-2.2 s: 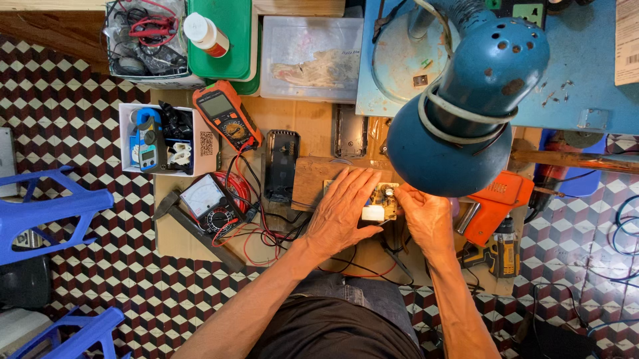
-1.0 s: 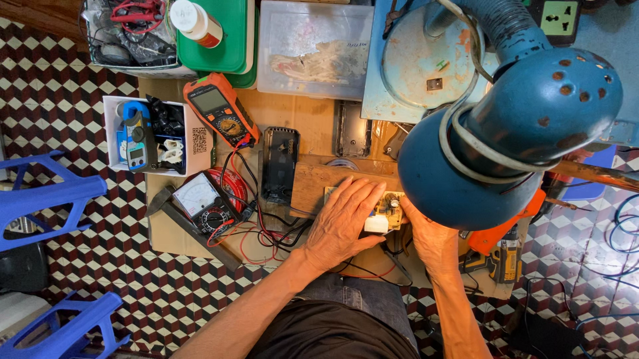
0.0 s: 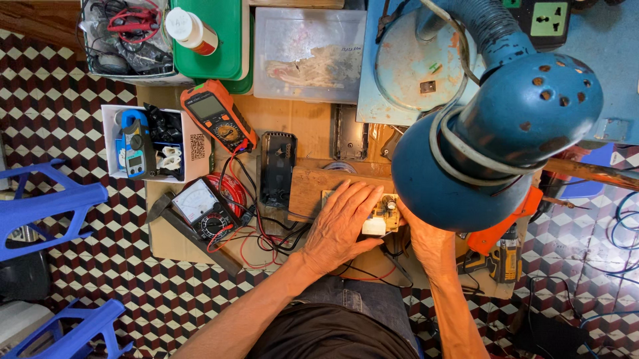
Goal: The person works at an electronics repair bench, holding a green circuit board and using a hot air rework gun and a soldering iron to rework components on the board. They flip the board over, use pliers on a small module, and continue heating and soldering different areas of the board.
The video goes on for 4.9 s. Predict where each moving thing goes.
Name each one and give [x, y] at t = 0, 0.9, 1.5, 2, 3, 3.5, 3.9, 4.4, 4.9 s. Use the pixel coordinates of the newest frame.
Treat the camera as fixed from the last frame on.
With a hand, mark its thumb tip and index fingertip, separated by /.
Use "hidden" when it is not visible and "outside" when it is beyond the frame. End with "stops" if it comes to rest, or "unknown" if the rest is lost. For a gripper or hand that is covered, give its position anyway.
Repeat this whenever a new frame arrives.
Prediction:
green circuit board: [368, 211] [371, 213] [371, 215] [366, 217] [361, 244] [359, 254] [324, 272] [284, 304] [356, 274]
left hand: [380, 245]/[380, 188] [387, 248]/[384, 187] [388, 252]/[388, 191] [393, 265]/[400, 228] [380, 267]/[390, 243] [374, 271]/[379, 250] [339, 276]/[334, 250] [279, 302]/[280, 252] [352, 257]/[363, 228]
right hand: [404, 210]/[398, 199] [403, 204]/[405, 195] [415, 208]/[406, 203] [404, 226]/[395, 223] [391, 260]/[381, 254] [376, 269]/[365, 266] [354, 291]/[338, 282] [274, 344]/[309, 269] [340, 308]/[388, 251]

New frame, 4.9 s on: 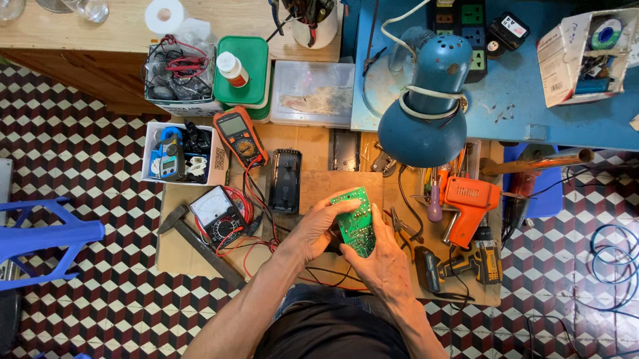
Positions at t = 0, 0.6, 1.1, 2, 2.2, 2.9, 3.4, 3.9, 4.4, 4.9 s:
green circuit board: [355, 222] [359, 214] [363, 215] [366, 212] [367, 212] [368, 208] [365, 207] [360, 207] stops
orange soldering gun: [468, 202] [468, 202] [468, 202] [514, 243] [494, 207] [485, 159] [476, 164] [483, 221] [432, 235] [428, 233]
left hand: [353, 202]/[360, 191] [360, 198]/[362, 192] [363, 193]/[366, 187] [367, 187]/[368, 185] [369, 187]/[369, 183] [370, 184]/[370, 177] [369, 184]/[369, 177] [363, 187]/[364, 178] stops
right hand: [344, 250]/[379, 203] [347, 241]/[383, 198] [412, 224]/[438, 205] [500, 249]/[495, 231] [472, 204]/[469, 193] [462, 159]/[465, 157] [458, 164]/[467, 156] [440, 213]/[443, 204] [396, 238]/[396, 236] [391, 236]/[392, 233]

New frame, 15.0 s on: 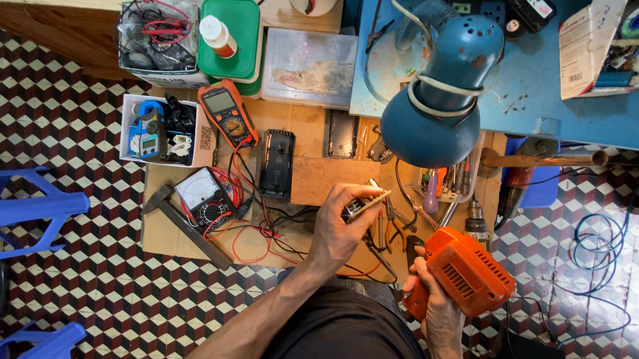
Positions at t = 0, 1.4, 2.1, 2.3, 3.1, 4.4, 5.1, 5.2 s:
green circuit board: [365, 205] [358, 195] stops
orange soldering gun: [464, 272] [428, 221] stops
left hand: [374, 209]/[374, 193] [362, 176]/[365, 163] stops
right hand: [420, 263]/[422, 249] [386, 221]/[388, 212] stops

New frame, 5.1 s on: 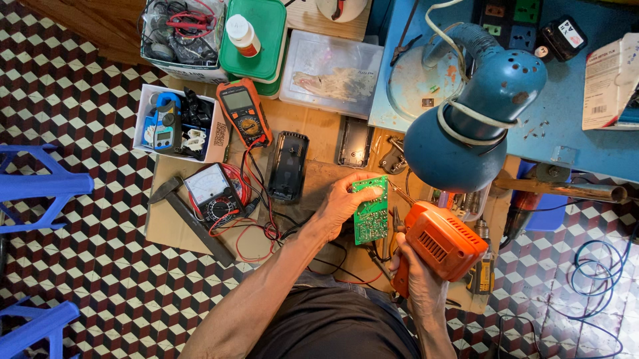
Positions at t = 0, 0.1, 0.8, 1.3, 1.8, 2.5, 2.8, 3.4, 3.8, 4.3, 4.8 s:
orange soldering gun: [442, 242] [443, 245] [571, 200] [523, 176] [530, 207] [451, 244] [449, 245] [445, 246] [440, 245] [437, 241] [437, 240]
right hand: [402, 241]/[404, 230] [401, 241]/[402, 230] [528, 187]/[526, 186] [489, 173]/[487, 178] [484, 200]/[490, 194] [408, 242]/[411, 231] [406, 245]/[408, 233] [401, 247]/[406, 235] [399, 246]/[404, 234] [396, 243]/[400, 236] [396, 242]/[399, 230]

